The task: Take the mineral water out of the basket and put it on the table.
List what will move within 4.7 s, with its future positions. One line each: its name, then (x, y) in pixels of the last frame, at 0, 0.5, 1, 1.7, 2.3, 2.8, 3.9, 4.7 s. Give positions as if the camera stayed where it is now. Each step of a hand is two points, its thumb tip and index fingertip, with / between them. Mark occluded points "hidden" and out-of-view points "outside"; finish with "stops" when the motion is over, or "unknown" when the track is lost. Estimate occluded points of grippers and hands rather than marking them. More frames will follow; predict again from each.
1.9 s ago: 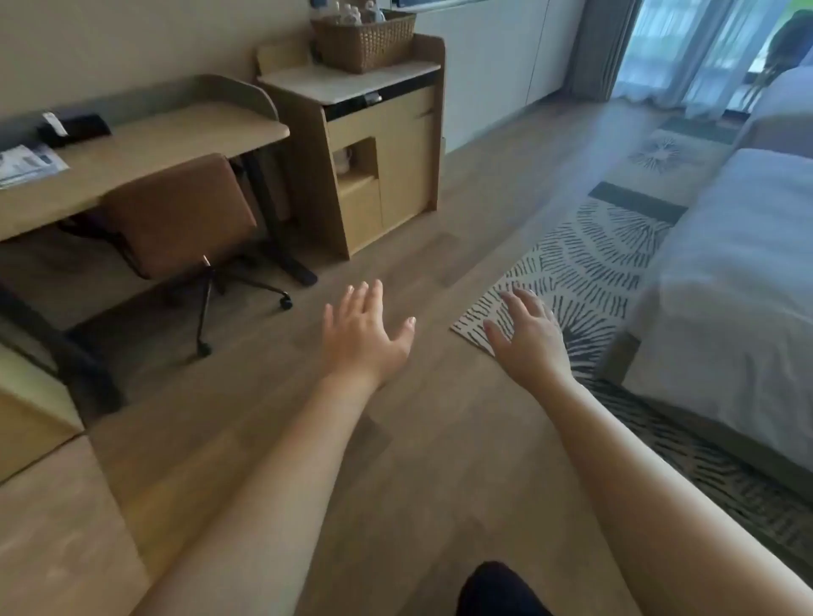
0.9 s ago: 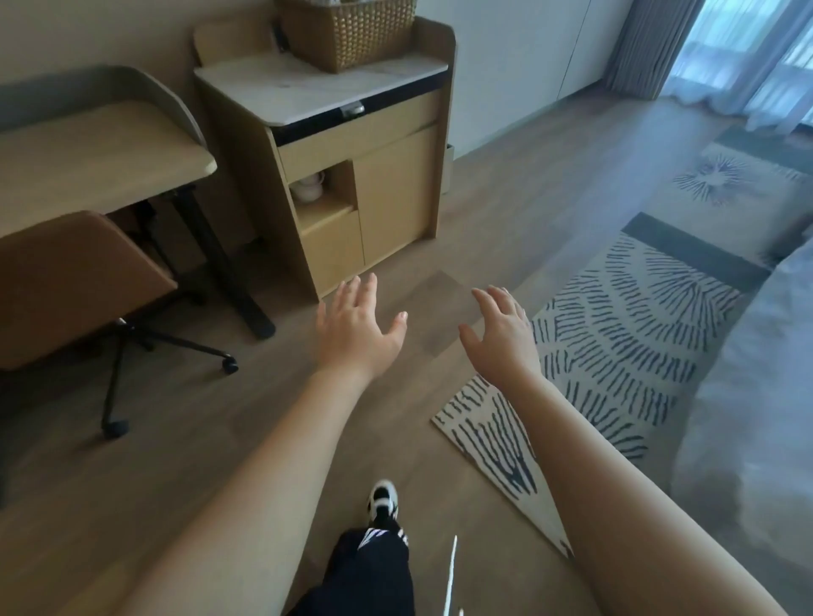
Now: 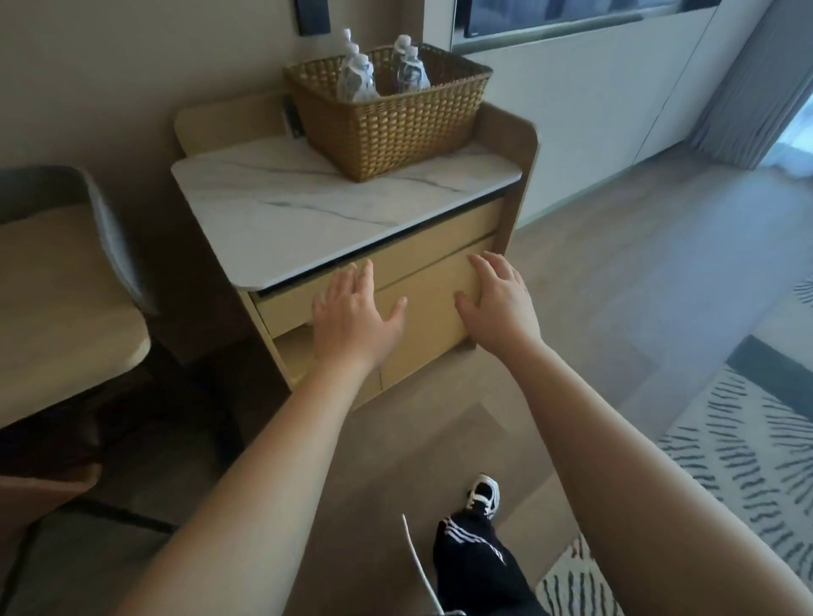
clear water bottle with blue label: (361, 84) (361, 84) (361, 84) (364, 101) (361, 31) (279, 6) (245, 169) (240, 172)
clear water bottle with blue label: (412, 74) (412, 74) (412, 74) (411, 93) (405, 25) outside (278, 147) (284, 130)
white paper bottle neck tag: hidden (366, 98) (366, 98) (367, 104) (369, 37) (294, 12) (255, 169) (256, 173)
white paper bottle neck tag: hidden (428, 82) (428, 82) (422, 109) (417, 42) outside (293, 155) (301, 139)
left hand: (403, 297)/(364, 258) (417, 122)/(384, 105) (389, 77)/(351, 60) (378, 92)/(349, 86) (369, 11)/(345, 9) outside (259, 143)/(201, 144) (381, 44)/(334, 17)
right hand: (458, 289)/(473, 252) (462, 126)/(465, 103) (426, 69)/(434, 46) (404, 93)/(410, 66) (394, 14)/outside outside (264, 149)/(260, 118) (380, 48)/(388, 25)

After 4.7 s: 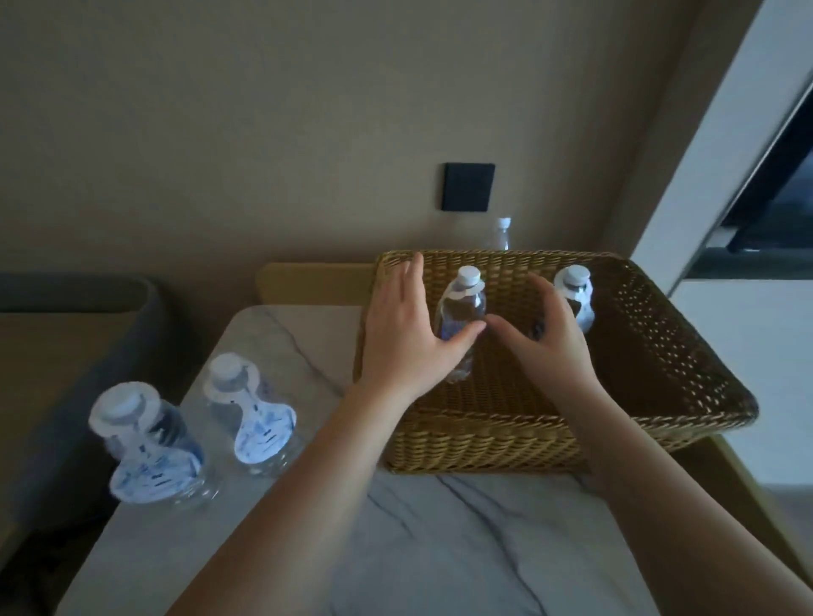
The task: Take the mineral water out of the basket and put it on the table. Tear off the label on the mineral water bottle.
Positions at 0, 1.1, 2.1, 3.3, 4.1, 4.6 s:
clear water bottle with blue label: (461, 323) (473, 288) (198, 520) (262, 514) stops
clear water bottle with blue label: (567, 309) (537, 291) (341, 445) (404, 488) (404, 508) (406, 496)
white paper bottle neck tag: (443, 318) (445, 302) (170, 487) (237, 536) stops
white paper bottle neck tag: (583, 315) (589, 299) (328, 554) (413, 559) (432, 520) (522, 560)
left hand: (481, 321)/(417, 252) (495, 278)/(450, 245) (243, 486)/(156, 473) (379, 525)/(359, 473) (409, 521)/(382, 479) (412, 524)/(384, 488)
right hand: (487, 315)/(531, 269) (547, 270)/(572, 242) (277, 487)/(325, 422) (372, 519)/(399, 456) (465, 507)/(460, 507) (546, 558)/(541, 547)

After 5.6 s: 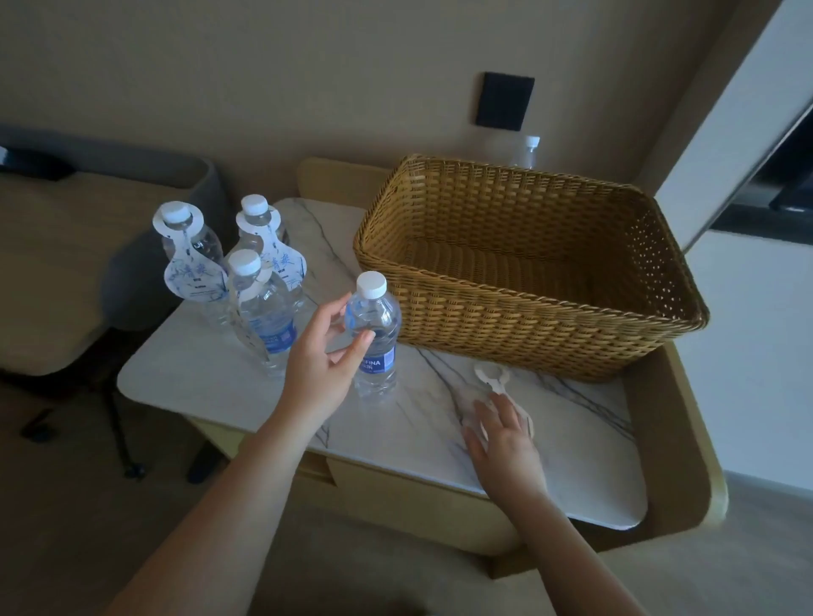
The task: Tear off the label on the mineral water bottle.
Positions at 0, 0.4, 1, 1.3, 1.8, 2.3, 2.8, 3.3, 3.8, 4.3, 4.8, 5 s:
clear water bottle with blue label: (264, 314) (264, 314) (253, 313) (267, 315) (264, 320) (267, 321) (264, 324) (282, 324) stops
white paper bottle neck tag: (244, 320) (246, 325) (249, 332) (279, 332) (296, 335) (287, 345) (280, 298) (347, 292) (486, 412) (494, 422) (478, 429) (471, 426)
left hand: (369, 334)/(353, 296) (281, 301)/(269, 286) (228, 308)/(231, 265) (233, 327)/(233, 288) (248, 308)/(239, 254) (250, 311)/(249, 271) (260, 313)/(246, 269) (277, 314)/(266, 273) (292, 316)/(278, 276) (290, 316)/(274, 278) (291, 317)/(279, 277) (291, 320)/(271, 271)
right hand: (467, 425)/(475, 400) (346, 398)/(344, 372) (235, 318)/(245, 284) (264, 292)/(254, 279) (257, 316)/(302, 301) (277, 336)/(276, 331) (272, 276)/(266, 272) (341, 288)/(350, 278) (491, 413)/(498, 407) (504, 417)/(511, 415) (453, 413)/(485, 394) (388, 398)/(416, 368)

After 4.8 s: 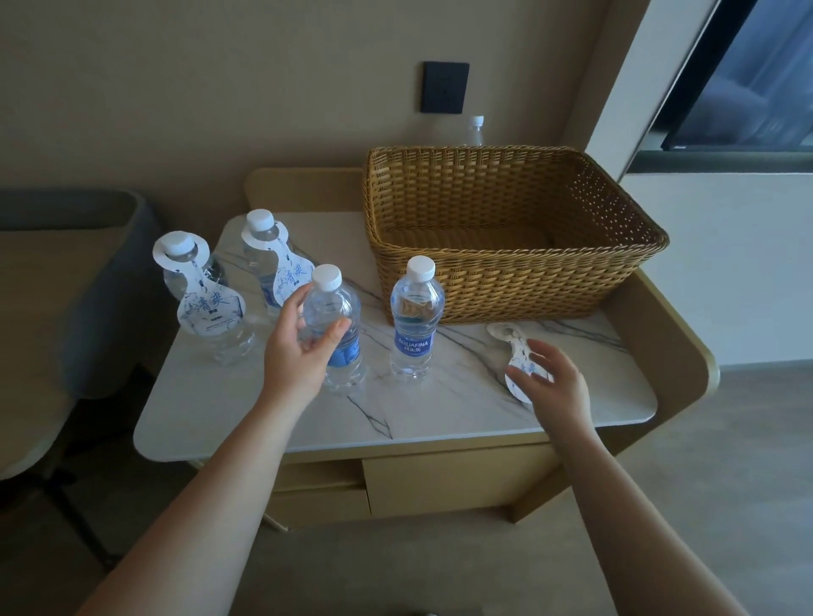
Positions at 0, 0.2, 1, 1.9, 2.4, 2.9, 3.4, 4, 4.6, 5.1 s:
clear water bottle with blue label: (208, 300) (208, 300) (208, 300) (204, 305) (205, 302) (223, 305) (227, 305) (229, 302) (220, 291) (198, 285)
white paper bottle neck tag: (211, 307) (211, 307) (211, 307) (194, 284) (235, 243) (516, 332) (516, 366) (492, 368) stops
white paper bottle neck tag: (526, 376) (521, 375) (499, 371) (499, 371) (499, 371) (499, 371) hidden hidden hidden hidden
left hand: (346, 319)/(316, 284) (347, 321)/(305, 281) (163, 283)/(145, 262) (188, 274)/(185, 248) (188, 276)/(183, 253) (210, 281)/(201, 260) (211, 283)/(204, 264) (246, 300)/(204, 259) (225, 291)/(196, 244) (182, 288)/(162, 243)
right hand: (507, 367)/(526, 343) (462, 367)/(476, 334) (171, 314)/(208, 267) (213, 256)/(202, 253) (260, 214)/(253, 209) (545, 321)/(543, 316) (531, 351)/(529, 347) (445, 325)/(479, 295) (224, 275)/(294, 236) (243, 271)/(289, 236)

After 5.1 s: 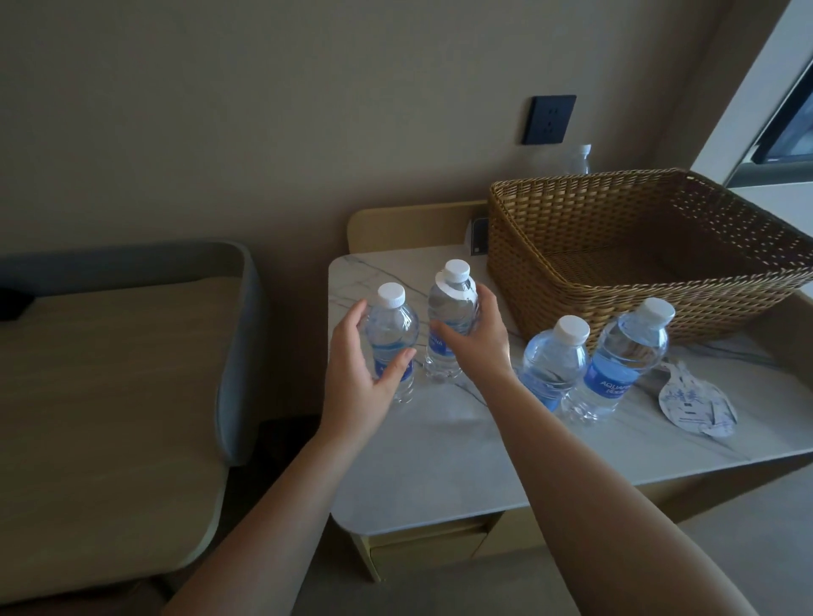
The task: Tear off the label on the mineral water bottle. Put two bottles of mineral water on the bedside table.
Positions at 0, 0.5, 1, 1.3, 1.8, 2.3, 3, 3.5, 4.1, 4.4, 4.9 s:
clear water bottle with blue label: (450, 320) (449, 385) (459, 403) (459, 403) (462, 404) (486, 388) (493, 383) (497, 382) (498, 383) (512, 408) (536, 494)
clear water bottle with blue label: (619, 362) (619, 362) (619, 362) (619, 362) (619, 362) (619, 362) (619, 362) (619, 362) (626, 362) (631, 381) (679, 503)
white paper bottle neck tag: (471, 311) (474, 378) (485, 401) (497, 434) (503, 377) (749, 375) (682, 403) stops
left hand: (412, 352)/(368, 304) (432, 382)/(420, 357) (468, 394)/(443, 350) (468, 391)/(447, 354) (475, 393)/(450, 354) (494, 380)/(467, 347) (499, 376)/(470, 343) (510, 375)/(472, 340) (525, 363)/(504, 340) (549, 385)/(509, 355) (579, 471)/(553, 439)
right hand: (430, 324)/(467, 283) (431, 387)/(468, 344) (480, 423)/(499, 375) (517, 421)/(508, 423) (527, 359)/(525, 362) (789, 377)/(782, 377) (707, 399)/(714, 402) (687, 357)/(707, 337) (597, 351)/(625, 316) (605, 366)/(632, 333) (648, 465)/(691, 438)

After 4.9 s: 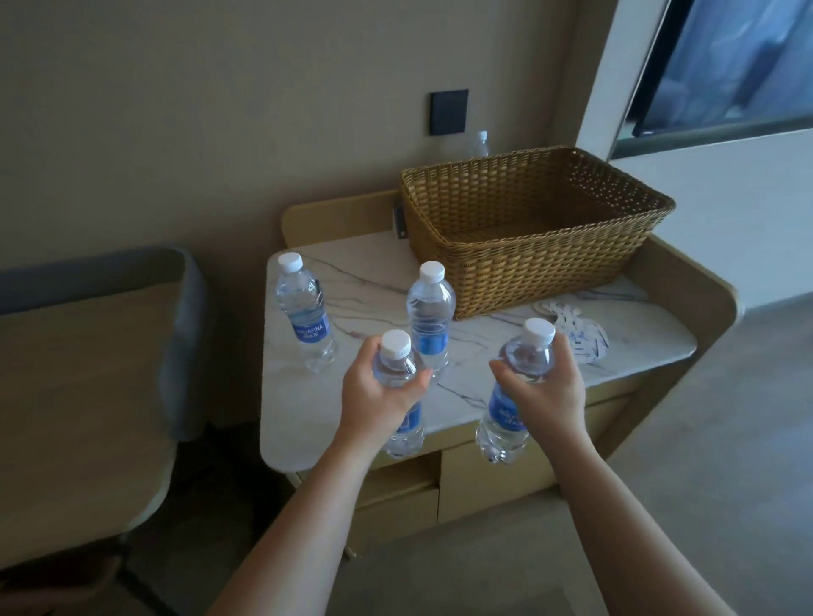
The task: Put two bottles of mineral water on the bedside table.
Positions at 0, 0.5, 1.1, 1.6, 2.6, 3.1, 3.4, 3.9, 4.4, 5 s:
clear water bottle with blue label: (400, 395) (618, 492) outside outside outside hidden hidden hidden hidden hidden
clear water bottle with blue label: (517, 392) (792, 587) outside hidden hidden hidden hidden hidden hidden hidden
left hand: (430, 372)/(408, 350) (685, 490)/(647, 458) outside outside unknown
right hand: (490, 365)/(520, 341) (781, 531)/outside unknown

